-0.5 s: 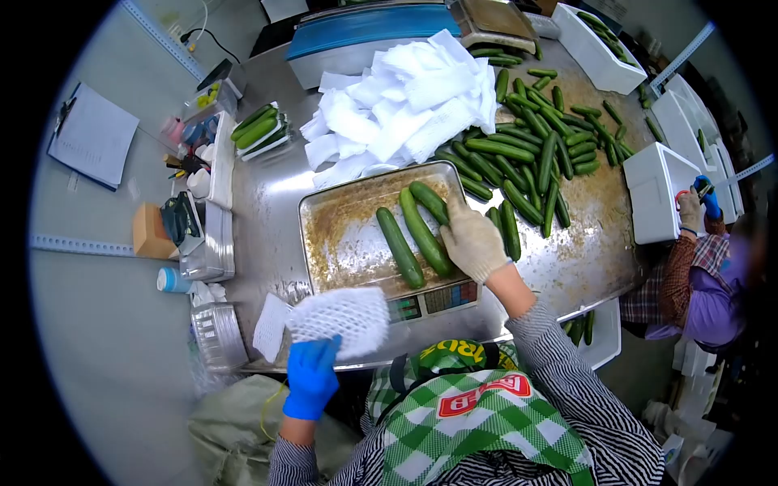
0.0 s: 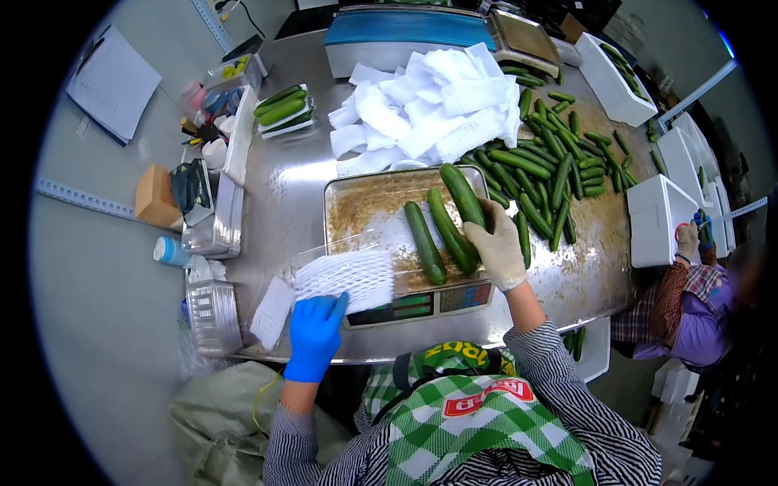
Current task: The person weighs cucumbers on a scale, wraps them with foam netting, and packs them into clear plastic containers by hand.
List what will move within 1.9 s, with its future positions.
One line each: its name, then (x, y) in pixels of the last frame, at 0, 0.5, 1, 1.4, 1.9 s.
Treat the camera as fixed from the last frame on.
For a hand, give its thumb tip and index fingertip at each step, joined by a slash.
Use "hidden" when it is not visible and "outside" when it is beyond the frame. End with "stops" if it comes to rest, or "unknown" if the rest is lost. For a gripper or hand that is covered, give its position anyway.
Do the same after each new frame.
dark green cucumber: (464, 199) (367, 263) (365, 249) (367, 265) (379, 271)
white foam net: (346, 278) (364, 249) (369, 265) (373, 250) (375, 241)
clear plastic container: (344, 270) (368, 245) (370, 238) (375, 244) (375, 254)
left hand: (334, 317)/(345, 295) (352, 296)/(364, 278) (354, 293)/(366, 278) (354, 290)/(363, 274) (353, 293)/(372, 265)
right hand: (467, 223)/(477, 201) (385, 278)/(375, 248) (383, 257)/(373, 244) (388, 277)/(378, 259) (386, 220)/(392, 214)

